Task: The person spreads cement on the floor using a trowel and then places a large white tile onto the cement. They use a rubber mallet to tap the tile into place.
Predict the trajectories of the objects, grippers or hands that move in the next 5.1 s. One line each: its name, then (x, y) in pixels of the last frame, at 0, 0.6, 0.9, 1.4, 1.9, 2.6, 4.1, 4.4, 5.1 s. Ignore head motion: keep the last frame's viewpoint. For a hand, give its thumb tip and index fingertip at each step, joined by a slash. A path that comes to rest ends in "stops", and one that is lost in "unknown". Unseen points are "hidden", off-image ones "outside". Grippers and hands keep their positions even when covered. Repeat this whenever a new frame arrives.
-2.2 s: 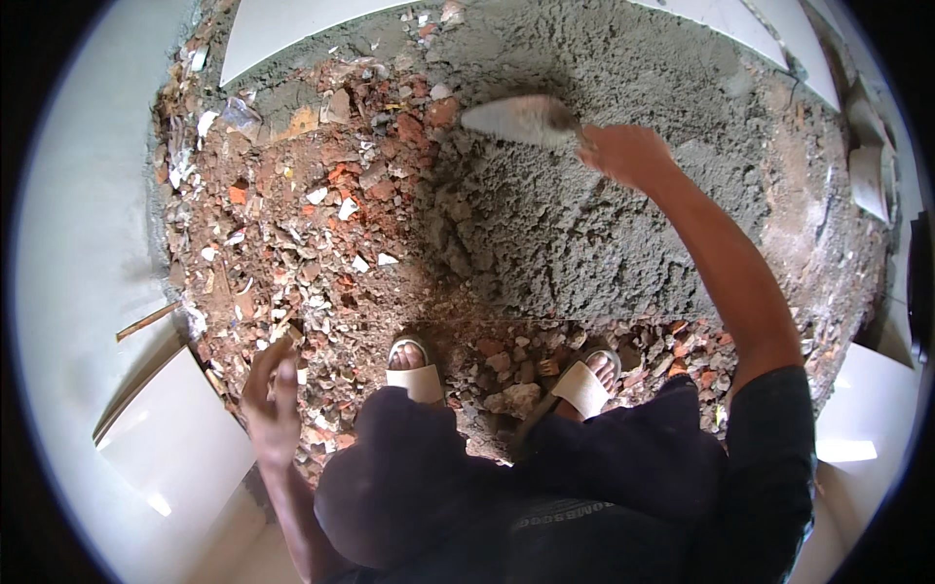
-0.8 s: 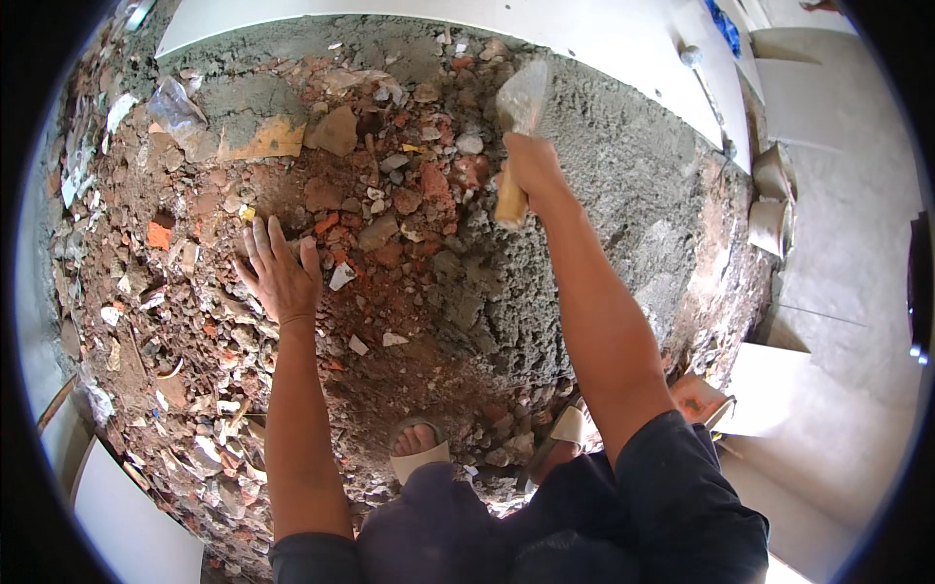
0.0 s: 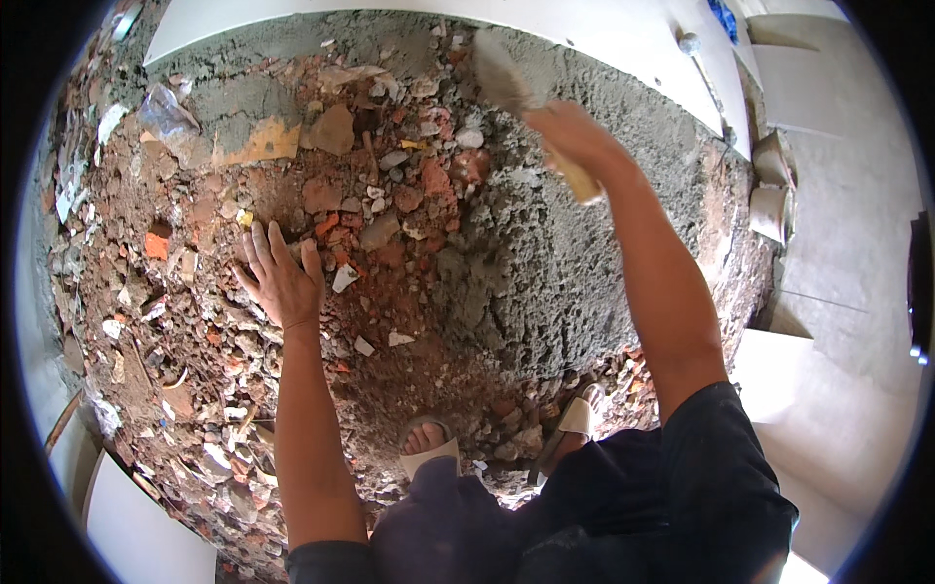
metal trowel with wooden handle: (519, 91) (566, 86) (541, 224) (567, 198) (551, 84) (589, 162) (606, 307) (546, 348) (537, 343)
right hand: (530, 120)/(541, 132) (590, 136)/(600, 134) (572, 269)/(585, 263) (599, 247)/(615, 253) (587, 119)/(603, 126) (596, 208)/(602, 203) (591, 364)/(598, 357) (547, 404)/(560, 400) (559, 395)/(567, 388)

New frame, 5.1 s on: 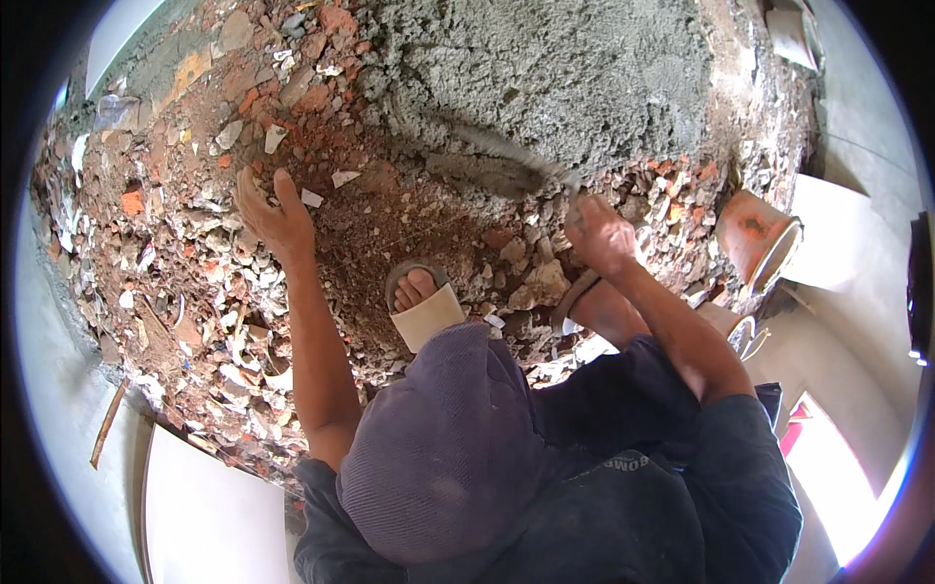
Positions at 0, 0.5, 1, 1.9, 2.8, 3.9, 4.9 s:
metal trowel with wooden handle: (526, 159) (500, 185) (526, 117) (643, 124) outside outside (676, 7)
left hand: (282, 172)/(248, 169) (297, 153)/(260, 148) (316, 151)/(280, 139) (307, 160)/(277, 149) (306, 59)/(271, 56) (325, 32)/(286, 25) (324, 32)/(287, 26)
right hand: (569, 218)/(580, 211) (545, 243)/(556, 235) (561, 192)/(566, 186) (643, 144)/(626, 158) (613, 6)/(626, 6) outside (673, 40)/(676, 47)

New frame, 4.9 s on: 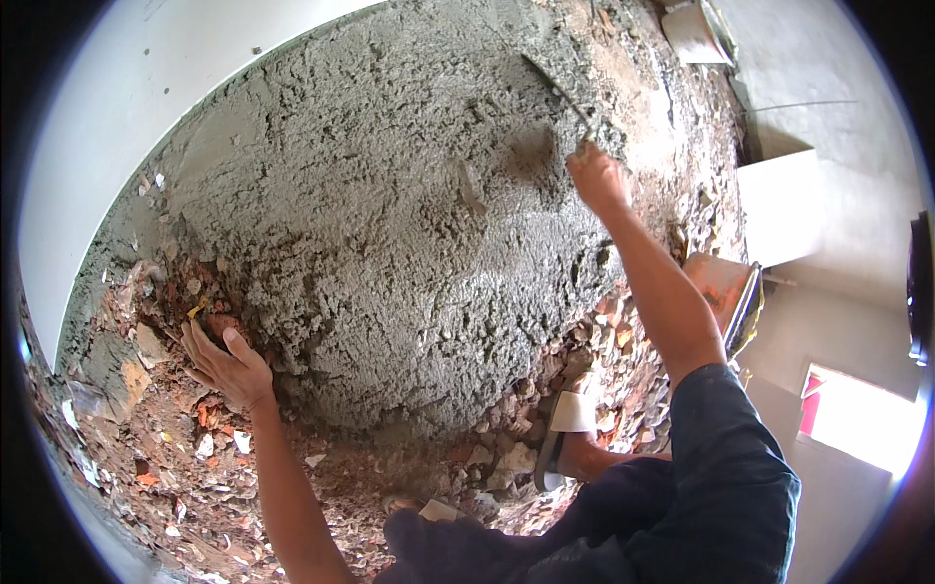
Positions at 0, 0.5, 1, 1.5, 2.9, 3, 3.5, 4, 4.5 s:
metal trowel with wooden handle: (570, 105) (597, 167) (603, 227) (639, 252) (625, 236) (600, 266) (500, 341) (643, 211) (605, 258)
left hand: (227, 332)/(191, 321) (224, 326)/(190, 316) (219, 325)/(186, 314) (206, 337)/(171, 327) (389, 477)/(367, 452) (384, 472)/(361, 448) (387, 463)/(370, 440) (366, 478)/(349, 458) (362, 464)/(349, 443)
right hand: (576, 155)/(581, 159) (600, 207)/(600, 216) (621, 272)/(630, 267) (615, 307)/(619, 305) (610, 285)/(619, 281) (589, 314)/(598, 305) (526, 393)/(537, 384) (618, 254)/(617, 250) (582, 318)/(590, 318)

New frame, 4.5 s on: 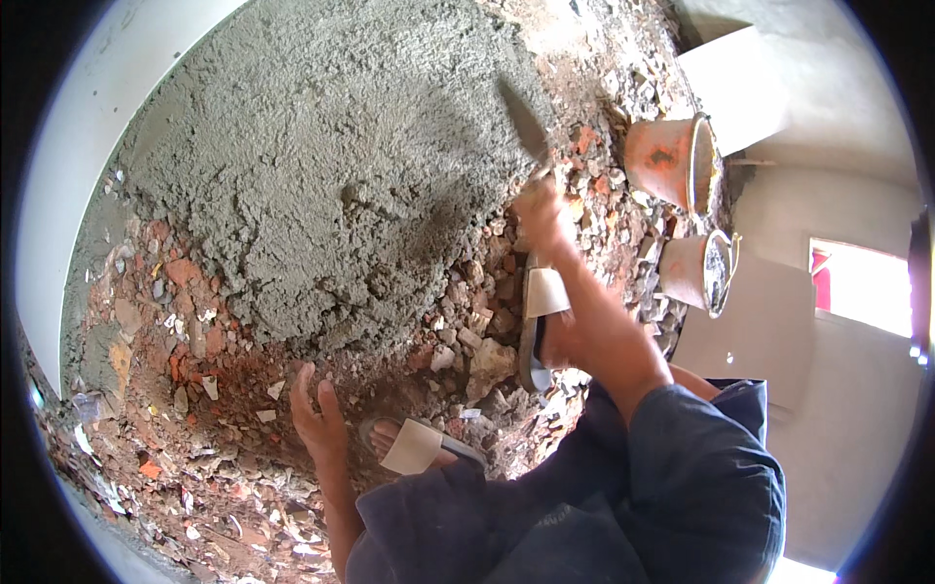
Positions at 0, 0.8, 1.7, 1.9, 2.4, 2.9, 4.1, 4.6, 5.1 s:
metal trowel with wooden handle: (529, 134) (412, 238) (408, 305) (344, 242) (236, 187) (187, 145) (146, 144) (183, 117) (204, 80)
left hand: (320, 385)/(307, 367) (304, 391)/(291, 373) (254, 411)/(242, 400) (256, 437)/(245, 426) (258, 447)/(249, 437) (239, 414)/(226, 406) (201, 293)/(167, 300) stops
right hand: (524, 199)/(534, 198) (443, 313)/(449, 308) (451, 286)/(454, 262) (380, 211)/(385, 187) (275, 158)/(299, 142) (229, 133)/(259, 119) (158, 135)/(182, 128) (217, 105)/(244, 98) (230, 66)/(264, 62)

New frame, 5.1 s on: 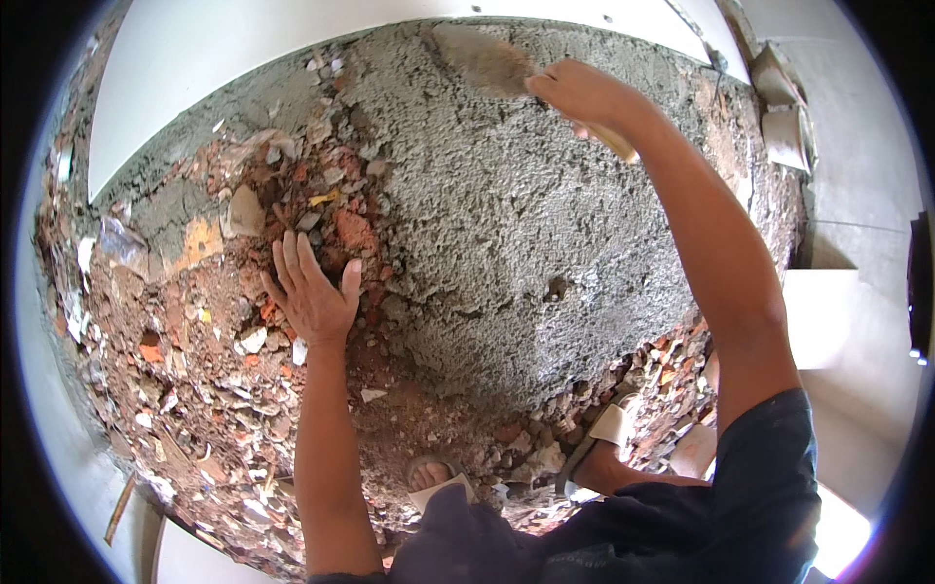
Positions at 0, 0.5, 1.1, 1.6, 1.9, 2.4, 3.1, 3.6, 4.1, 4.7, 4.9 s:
metal trowel with wooden handle: (501, 69) (528, 129) (593, 82) (693, 118) (650, 159) (777, 290) (615, 258) (529, 390) (498, 291) (551, 193) (497, 274)
left hand: (354, 259)/(299, 233) (348, 263)/(296, 236) (335, 268)/(288, 241) (332, 271)/(286, 242) unknown
right hand: (540, 86)/(562, 108) (595, 167)/(596, 168) (637, 113)/(638, 117) (702, 133)/(699, 148) (661, 204)/(659, 201) (776, 331)/(772, 328) (639, 310)/(640, 297) (568, 403)/(569, 388) (558, 311)/(559, 304) (578, 243)/(581, 233) (559, 273)/(566, 264)

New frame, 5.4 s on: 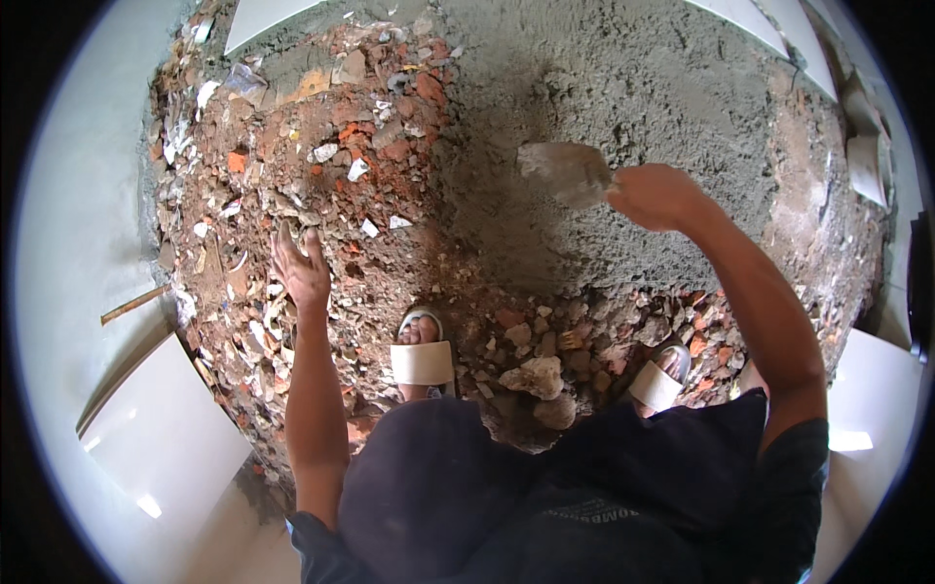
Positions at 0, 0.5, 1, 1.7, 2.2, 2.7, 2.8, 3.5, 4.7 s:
metal trowel with wooden handle: (574, 174) (534, 157) (514, 172) (575, 85) (743, 260) (765, 477) (759, 495) (783, 476) (808, 442)
left hand: (312, 231)/(281, 221) (289, 192)/(270, 192) (278, 190)/(265, 195) (273, 198)/(260, 201) (283, 146)/(264, 142) (675, 48)/(663, 2) (701, 118)/(707, 74) (651, 146)/(647, 103) (612, 131)/(592, 98)
right hand: (608, 194)/(634, 196) (575, 197)/(601, 212) (566, 216)/(594, 225) (622, 137)/(631, 137) (742, 324)/(741, 331) (735, 499)/(726, 503) (736, 505)/(728, 511) (767, 473)/(762, 466) (833, 447)/(837, 444)

